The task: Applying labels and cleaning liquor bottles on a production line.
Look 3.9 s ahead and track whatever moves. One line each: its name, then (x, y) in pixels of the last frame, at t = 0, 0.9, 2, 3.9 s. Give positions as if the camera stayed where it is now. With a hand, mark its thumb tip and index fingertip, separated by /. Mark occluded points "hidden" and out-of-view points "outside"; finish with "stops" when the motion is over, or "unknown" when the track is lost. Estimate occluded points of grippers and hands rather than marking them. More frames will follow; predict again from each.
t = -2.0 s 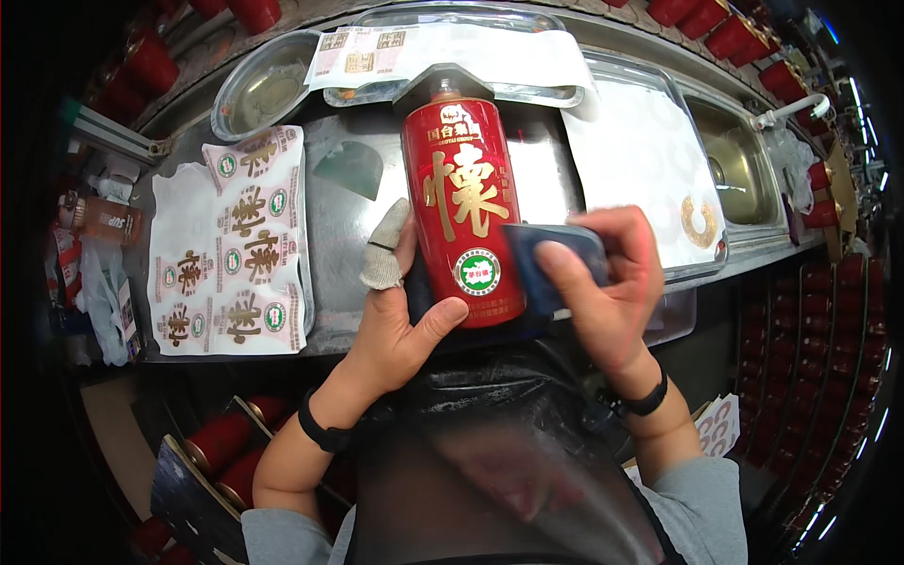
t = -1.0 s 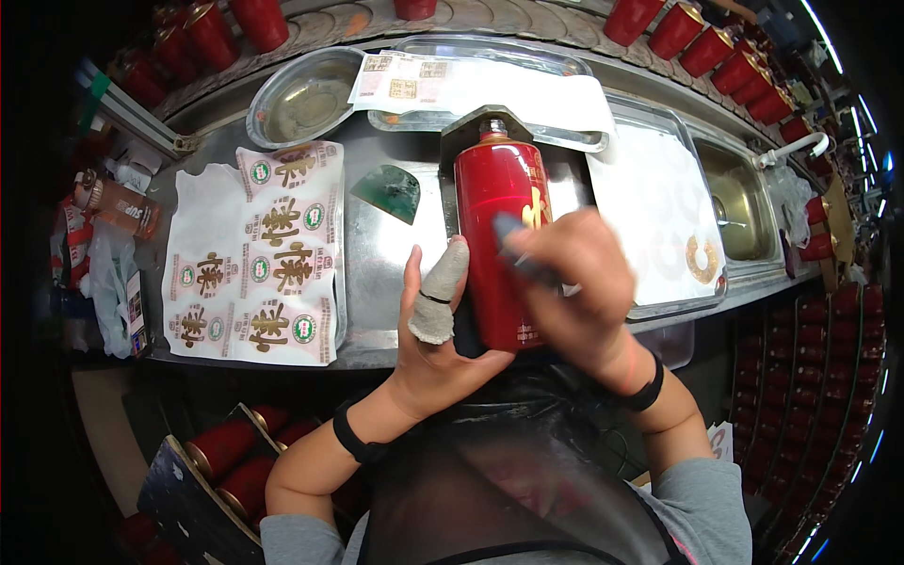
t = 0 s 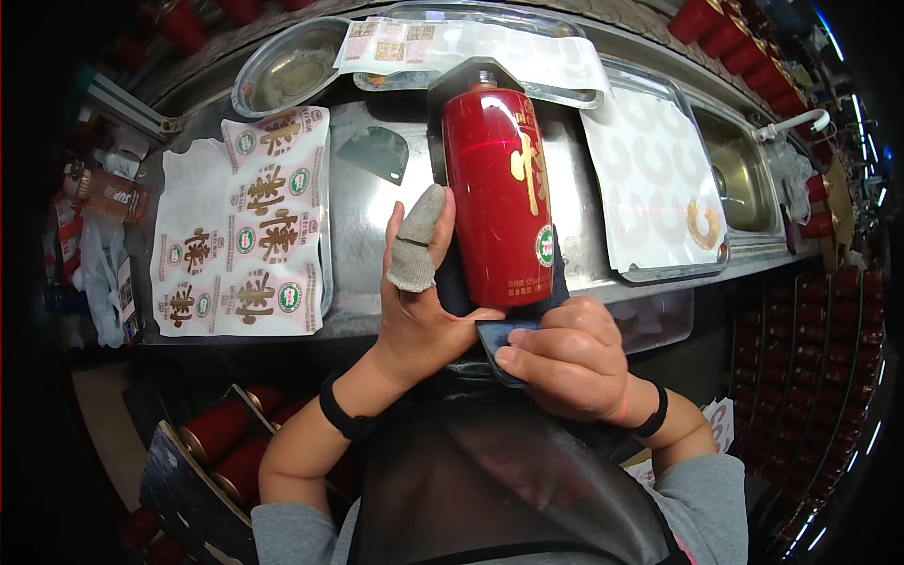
blue scraper card: (506, 347) (527, 315) (592, 263) hidden
left hand: (502, 303)/(452, 192) (521, 298)/(481, 193) (512, 305)/(449, 189) (452, 102)/(457, 120)
right hand: (516, 351)/(514, 346) (527, 281)/(535, 276) (584, 253)/(598, 258) (525, 296)/(517, 227)

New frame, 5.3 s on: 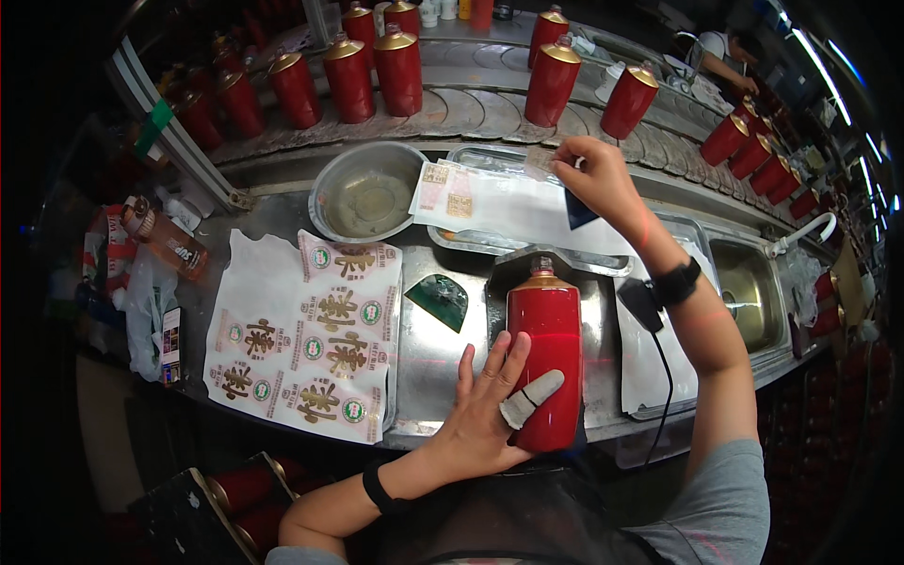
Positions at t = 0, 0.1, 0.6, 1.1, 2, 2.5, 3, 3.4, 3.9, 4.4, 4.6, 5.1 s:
blue scraper card: (581, 209) (615, 245) (658, 409) hidden hidden hidden hidden hidden hidden (615, 352) (583, 311) (577, 277)
square gold character decal: (541, 164) (575, 185) (589, 381) (556, 334) (551, 329) (553, 329) stops
right hand: (558, 168)/(560, 164) (594, 193)/(599, 189) (609, 375)/(613, 366) (573, 341)/(574, 317) (561, 387)/(570, 327) (561, 386)/(568, 330) (562, 383)/(565, 328) (561, 382)/(568, 327) (580, 370)/(584, 318) (603, 364)/(614, 325) (576, 320)/(582, 295) (566, 318)/(568, 297)

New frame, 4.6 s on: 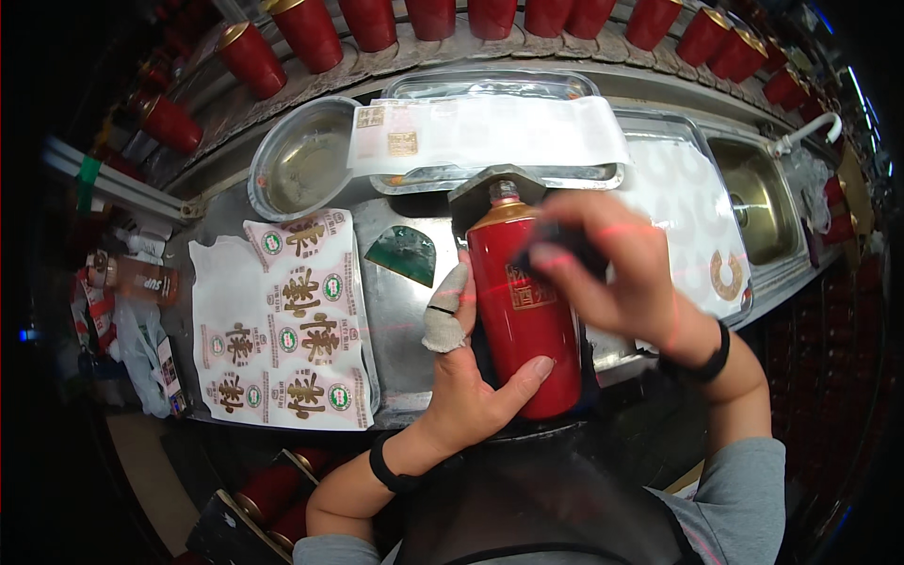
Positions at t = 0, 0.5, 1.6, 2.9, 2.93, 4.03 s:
red liquor bottle with gold lettering: (523, 308) (526, 312) (529, 311) (554, 266) (553, 264) outside
blue scraper card: (562, 251) (545, 210) (582, 239) hidden hidden hidden
square gold character decal: (530, 285) (532, 284) (527, 285) (556, 215) (557, 211) hidden
left hand: (546, 365)/(470, 265) (497, 357)/(468, 262) (492, 346)/(485, 277) (535, 159)/(509, 156) (537, 155)/(511, 152) unknown
right hand: (555, 263)/(557, 231) (539, 264)/(536, 240) (560, 294)/(569, 282) (621, 306)/(621, 254) (607, 325)/(615, 262) (388, 326)/(390, 311)

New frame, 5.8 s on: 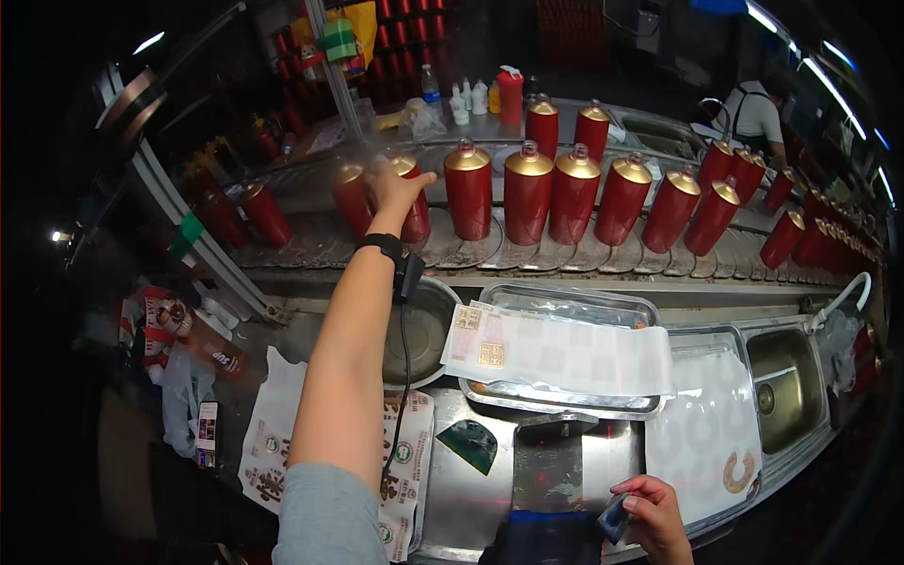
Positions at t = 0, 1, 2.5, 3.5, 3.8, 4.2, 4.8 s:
blue scraper card: (616, 518) (559, 522) hidden (709, 382) (701, 473) (662, 494) (573, 528)
plain red bottle with gold shoulder: (408, 201) (422, 503) (495, 519) (502, 521) (502, 515) (501, 539) (494, 519)
gold C-shaped decal: (739, 472) (739, 472) (737, 424) (687, 365) (661, 438) outside (497, 544)
left hand: (429, 179)/(385, 162) (353, 446)/(349, 426) (500, 537)/(453, 497) (525, 543)/(486, 485) (523, 533)/(480, 482) outside (478, 531)/(450, 495)
right hand: (627, 501)/(619, 490) (526, 529)/(523, 497) (755, 416)/(758, 416) (693, 348)/(696, 348) (680, 434)/(672, 415) outside/(586, 543) (527, 491)/(523, 467)

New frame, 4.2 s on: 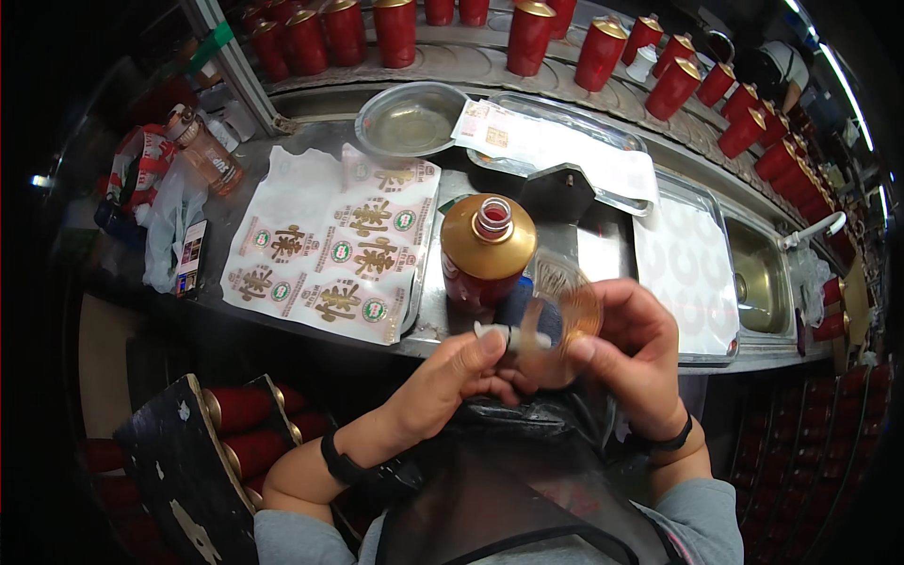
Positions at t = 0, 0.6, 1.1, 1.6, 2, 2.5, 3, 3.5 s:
blue scraper card: (649, 307) (559, 288) hidden hidden hidden hidden hidden hidden
gold C-shaped decal: (562, 322) (484, 207) (483, 194) (470, 194) (462, 198) (462, 195) (455, 201) (454, 211)
left hand: (508, 344)/(534, 359) (462, 263)/(442, 213) (471, 260)/(453, 196) (463, 249)/(455, 191) (458, 249)/(456, 191) (459, 245)/(450, 186) (459, 232)/(457, 192) (464, 217)/(466, 189)
right hand: (574, 346)/(575, 285) (520, 228)/(519, 206) (509, 248)/(515, 209) (508, 238)/(512, 205) stops

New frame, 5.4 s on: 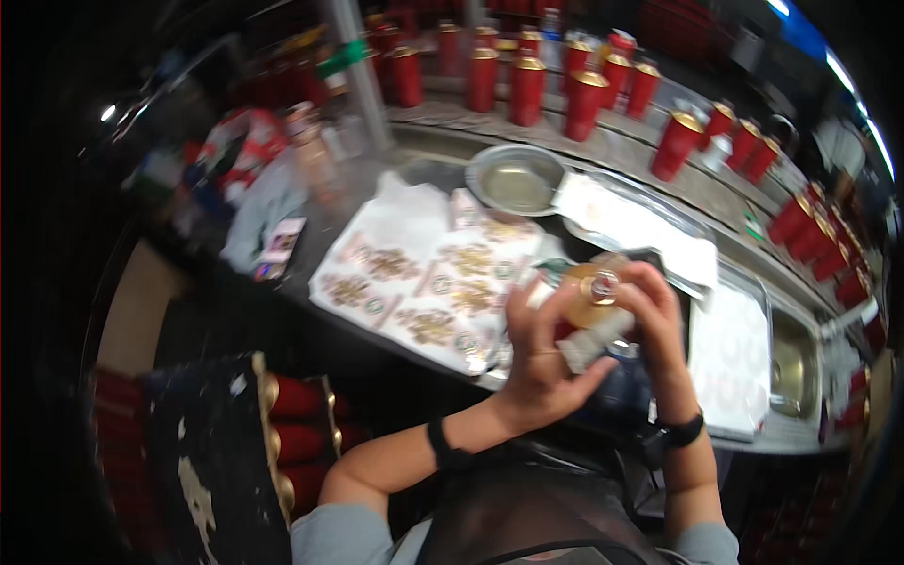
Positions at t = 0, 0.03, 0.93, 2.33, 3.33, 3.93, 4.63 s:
blue scraper card: hidden hidden (617, 392) (624, 353) (633, 322) (635, 310) (603, 312)
plain red bottle with gold shoulder: (590, 304) (587, 303) (571, 320) (572, 321) (571, 305) stops
gold C-shaped decal: (592, 292) (591, 294) (571, 320) (573, 321) (572, 305) (570, 305) (576, 297)
left hand: (609, 359)/(584, 292) (607, 355)/(581, 289) (573, 332)/(591, 276) (566, 340)/(588, 295) (567, 329)/(586, 282) (572, 325)/(585, 272) (581, 344)/(570, 260)
right hand: (618, 286)/(617, 273) (614, 290)/(614, 275) (595, 333)/(603, 314) (589, 342)/(598, 303) (629, 316)/(636, 292) (625, 294)/(639, 281) (603, 332)/(608, 321)

